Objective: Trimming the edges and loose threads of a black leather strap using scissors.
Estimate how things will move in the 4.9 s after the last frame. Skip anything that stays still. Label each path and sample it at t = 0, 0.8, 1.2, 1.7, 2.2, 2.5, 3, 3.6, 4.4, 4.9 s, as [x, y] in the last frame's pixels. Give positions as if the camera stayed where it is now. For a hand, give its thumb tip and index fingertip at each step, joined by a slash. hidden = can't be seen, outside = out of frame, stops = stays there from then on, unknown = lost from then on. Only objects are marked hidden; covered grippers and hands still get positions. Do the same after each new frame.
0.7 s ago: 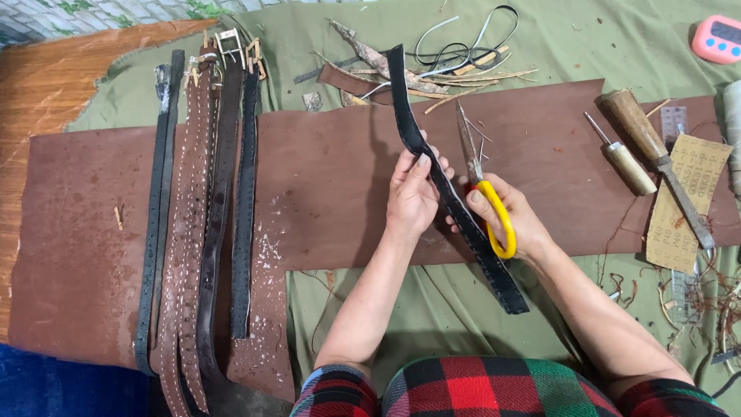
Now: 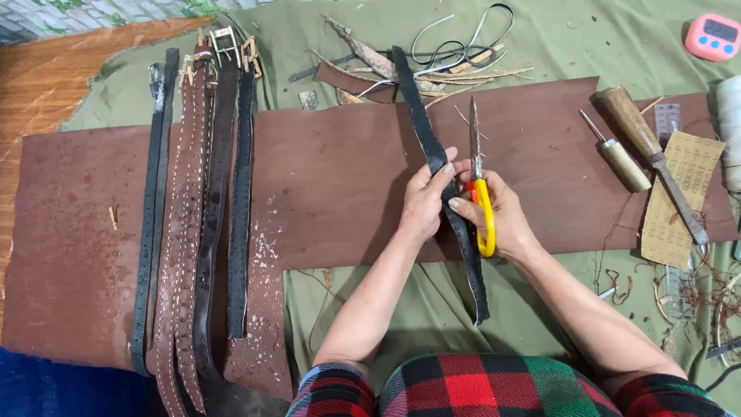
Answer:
yellow-handled scissors: [479, 183] [481, 192] [488, 193] [467, 209] stops
left hand: [451, 165]/[452, 151] [425, 156]/[447, 146] [448, 167]/[446, 150] [432, 159]/[430, 154] stops
right hand: [451, 201]/[463, 174] [462, 215]/[470, 185] [468, 208]/[482, 181] [447, 231]/[471, 190] stops

